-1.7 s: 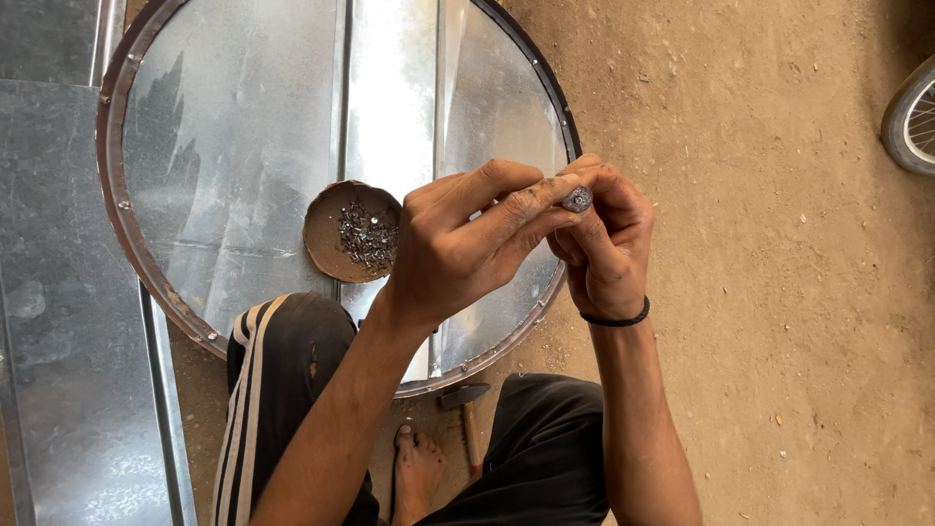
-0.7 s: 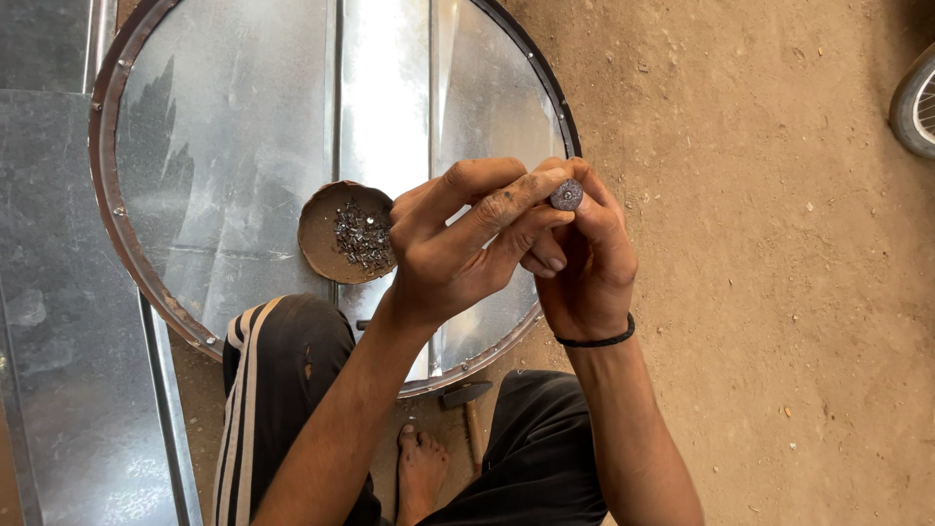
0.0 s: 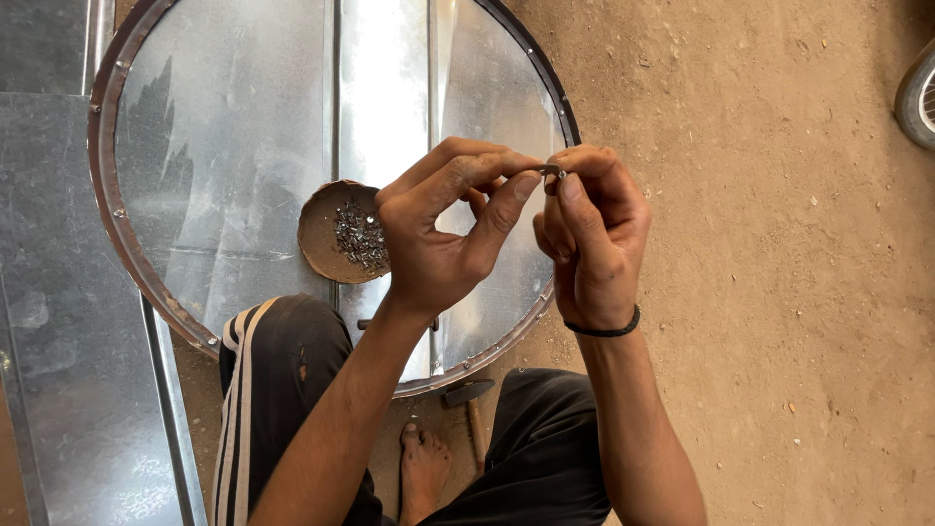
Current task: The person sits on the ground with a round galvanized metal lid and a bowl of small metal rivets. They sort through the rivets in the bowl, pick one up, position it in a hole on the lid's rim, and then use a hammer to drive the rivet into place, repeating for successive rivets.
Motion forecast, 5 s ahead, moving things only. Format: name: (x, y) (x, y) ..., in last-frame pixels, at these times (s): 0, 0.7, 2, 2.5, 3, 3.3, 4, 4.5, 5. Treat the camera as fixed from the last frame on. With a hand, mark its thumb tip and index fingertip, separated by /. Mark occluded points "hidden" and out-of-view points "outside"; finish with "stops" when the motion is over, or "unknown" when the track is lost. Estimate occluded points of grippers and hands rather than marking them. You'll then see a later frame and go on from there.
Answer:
small dark washer with rivet: (551, 171) (555, 171) (542, 184) (529, 169) (518, 167) (521, 170) (495, 165) (471, 179) (468, 174)
left hand: (528, 179)/(527, 167) (541, 189)/(541, 167) (528, 186)/(528, 180) (514, 174)/(518, 174) (506, 169)/(510, 170) (510, 169)/(510, 173) (486, 168)/(480, 161) (451, 186)/(443, 175) (452, 173)/(444, 168)
right hand: (572, 180)/(557, 176) (561, 185)/(566, 181) (542, 200)/(545, 185) (536, 186)/(537, 170) (530, 183)/(537, 165) (528, 180)/(533, 171) (517, 187)/(514, 179) (513, 202)/(506, 187) (512, 201)/(497, 177)

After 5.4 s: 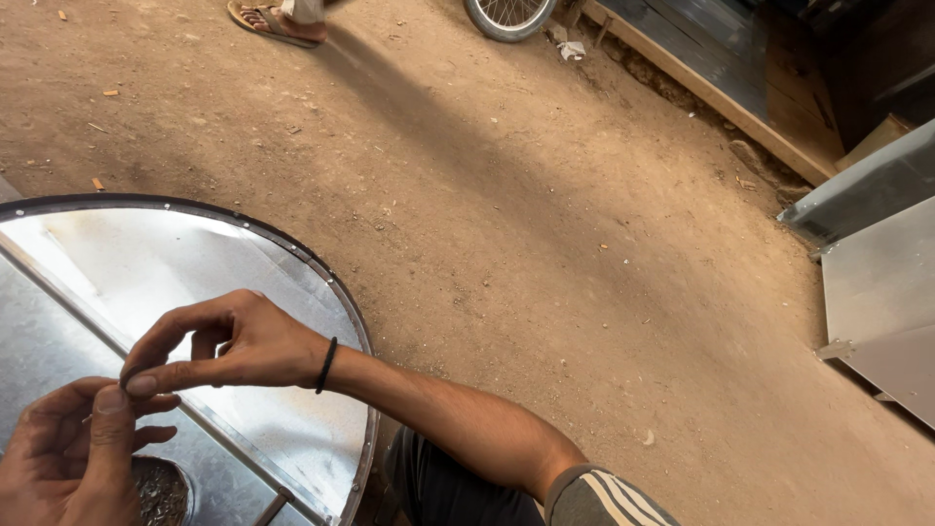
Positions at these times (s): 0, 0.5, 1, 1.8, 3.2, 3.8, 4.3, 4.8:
small dark washer with rivet: (126, 380) (126, 371) (124, 361) (139, 362) (91, 384) (87, 397) (78, 399) (76, 396)
left hand: (107, 388)/(108, 384) (113, 381)/(116, 397) (123, 386)/(115, 393) (131, 378)/(121, 358) (93, 406)/(87, 389) (77, 412)/(74, 387) (61, 413)/(55, 396) (68, 412)/(56, 395)
right hand: (156, 383)/(146, 370) (154, 367)/(152, 363) (142, 368)/(146, 361) (158, 358)/(151, 348) (131, 387)/(122, 372) (127, 398)/(121, 385) stops

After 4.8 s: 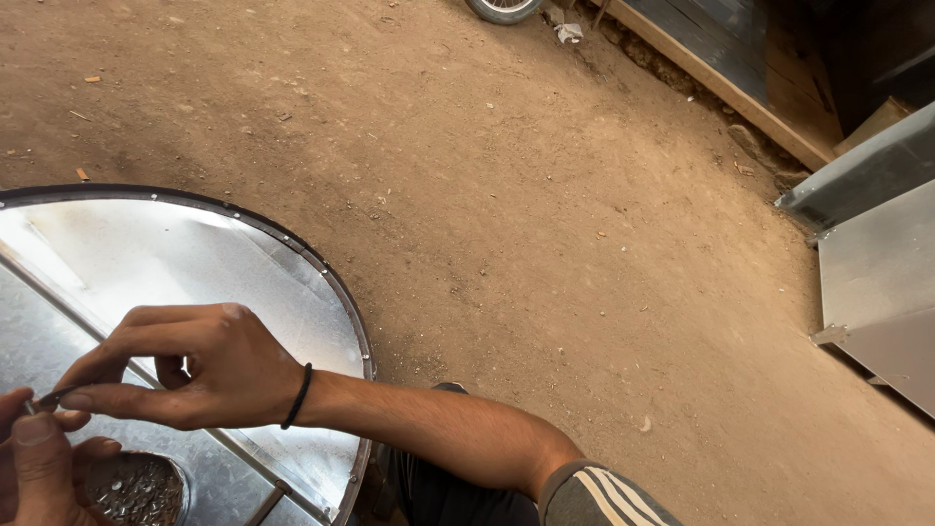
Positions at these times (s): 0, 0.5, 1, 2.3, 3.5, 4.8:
small dark washer with rivet: (45, 402) (58, 400) (49, 406) (88, 368) (125, 319) (76, 359)
left hand: (39, 419)/(27, 399) (51, 414)/(37, 398) (33, 421)/(31, 404) (84, 394)/(80, 369) (78, 380)/(82, 374) (81, 372)/(93, 365)
right hand: (96, 408)/(93, 392) (96, 409)/(96, 394) (91, 417)/(89, 400) (110, 370)/(97, 357) (166, 304)/(159, 294) (88, 377)/(80, 354)

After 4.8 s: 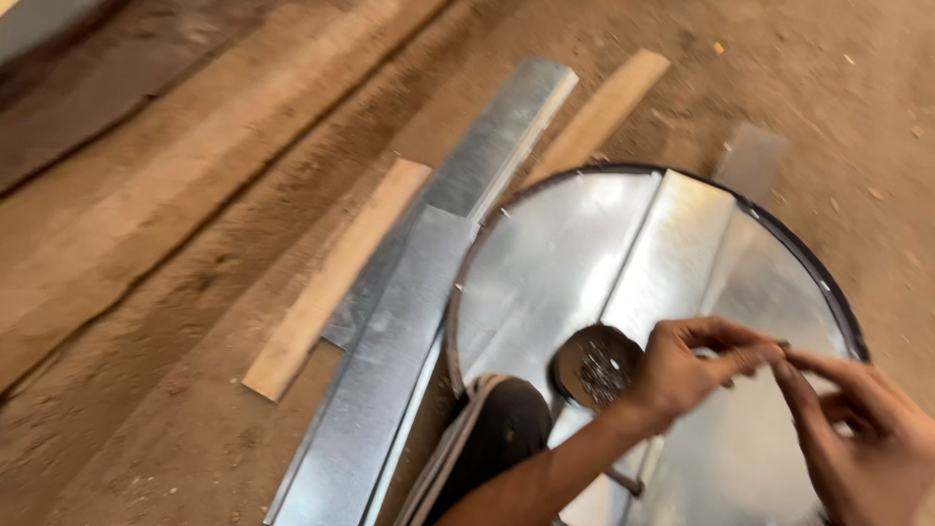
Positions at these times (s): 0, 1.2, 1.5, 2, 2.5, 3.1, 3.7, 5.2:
small dark washer with rivet: (782, 348) (772, 364) (772, 368) (753, 375) (703, 416) (704, 410) (701, 411) (699, 398)
left hand: (767, 353)/(765, 354) (754, 366)/(763, 363) (755, 369)/(761, 366) (761, 389)/(748, 382) (703, 421)/(694, 408) (704, 416)/(691, 405) (702, 414)/(694, 403) (699, 402)/(692, 394)
right hand: (780, 364)/(795, 351) (790, 371)/(791, 366) (788, 371)/(788, 367) (756, 381)/(759, 378) (709, 424)/(721, 420) (711, 417)/(720, 414) (715, 413)/(721, 412) (724, 432)/(711, 409)

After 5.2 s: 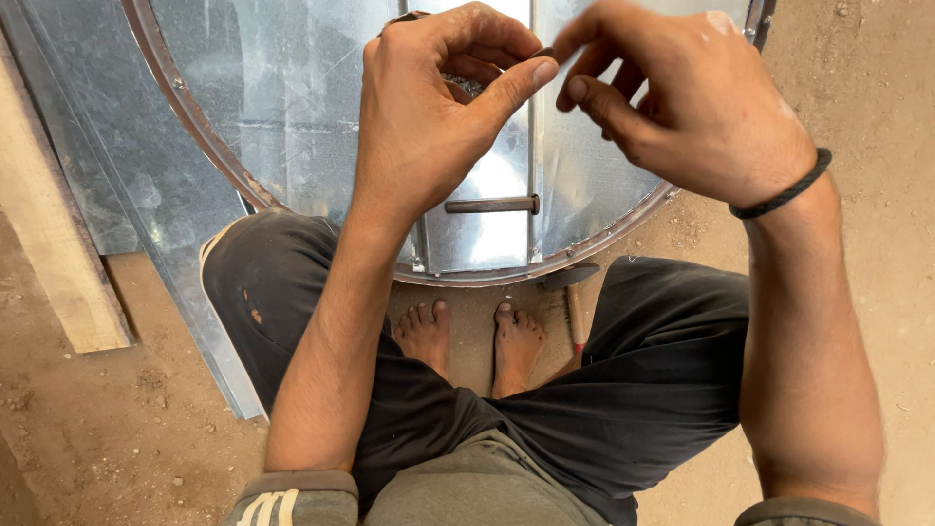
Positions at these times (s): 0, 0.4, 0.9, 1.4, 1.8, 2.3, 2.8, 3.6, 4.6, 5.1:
small dark washer with rivet: (545, 54) (540, 56) (546, 57) (550, 62) (500, 78) hidden hidden hidden hidden hidden
round bowl of rivets: (438, 70) (438, 70) (438, 70) (438, 70) (438, 70) (434, 89) (672, 193) (660, 259) (658, 267) (658, 267)
steel bolt-shaped punch: (492, 205) (492, 205) (492, 205) (492, 205) (492, 205) (492, 205) (492, 205) (532, 231) (391, 377) (345, 361)
round galvanized metal lid: (446, 88) (446, 88) (446, 88) (446, 88) (446, 88) (446, 88) (446, 88) (446, 88) (424, 98) (380, 111)
left hand: (547, 62)/(534, 53) (549, 63)/(532, 42) (559, 73)/(537, 50) (562, 78)/(539, 52) (515, 86)/(482, 34) (380, 84)/(346, 54) (599, 155)/(591, 133) (498, 218)/(485, 202) (436, 276)/(437, 280) (413, 237)/(411, 273)
right hand: (593, 87)/(566, 60) (598, 72)/(576, 49) (599, 54)/(586, 39) (597, 57)/(583, 33) (603, 54)/(592, 26) (608, 45)/(607, 14) (724, 193)/(750, 140) (644, 261)/(670, 235) (691, 301)/(717, 285) (713, 303)/(739, 298)

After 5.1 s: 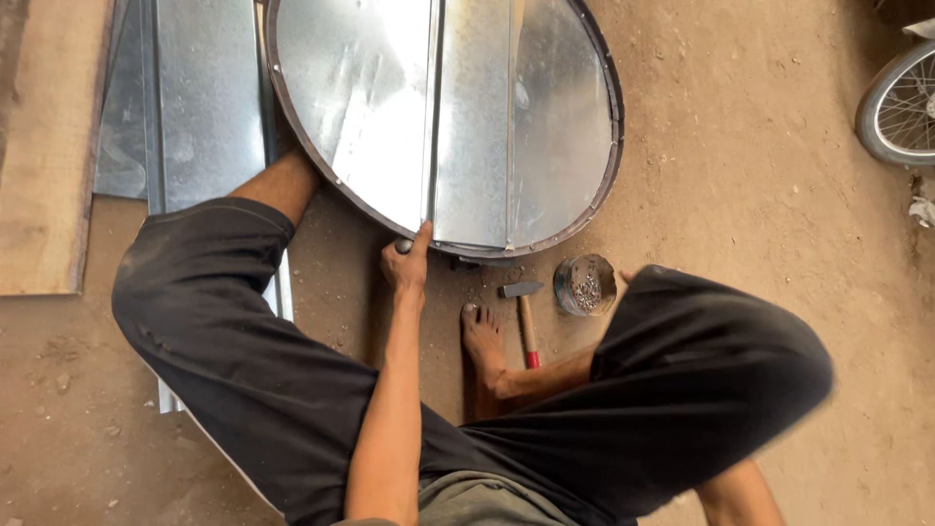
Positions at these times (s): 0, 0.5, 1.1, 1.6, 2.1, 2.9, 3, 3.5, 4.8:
steel bolt-shaped punch: (403, 248) (395, 245) hidden hidden hidden (527, 106) (529, 99) (540, 131) (517, 95)
hammer with red-tipped wooden handle: (526, 323) (526, 323) (526, 323) (526, 323) (526, 323) (537, 188) (554, 183) (704, 197) hidden
round galvanized metal lid: (444, 105) (435, 125) (419, 171) (497, 165) (415, 204) (425, 149) stops
left hand: (432, 210)/(419, 249) (399, 227)/(393, 256) (433, 280)/(419, 301) (509, 198)/(484, 228) (432, 283)/(419, 309) (502, 129)/(503, 107) (504, 131)/(505, 108) (513, 174)/(514, 164) (505, 131)/(504, 108)
right hand: (631, 286)/(645, 286) (599, 288)/(599, 296) (536, 308)/(528, 316) (503, 225)/(511, 219) (516, 337)/(539, 323) (533, 233)/(525, 236) (537, 238)/(528, 242) (746, 228)/(712, 222) (716, 212)/(696, 212)

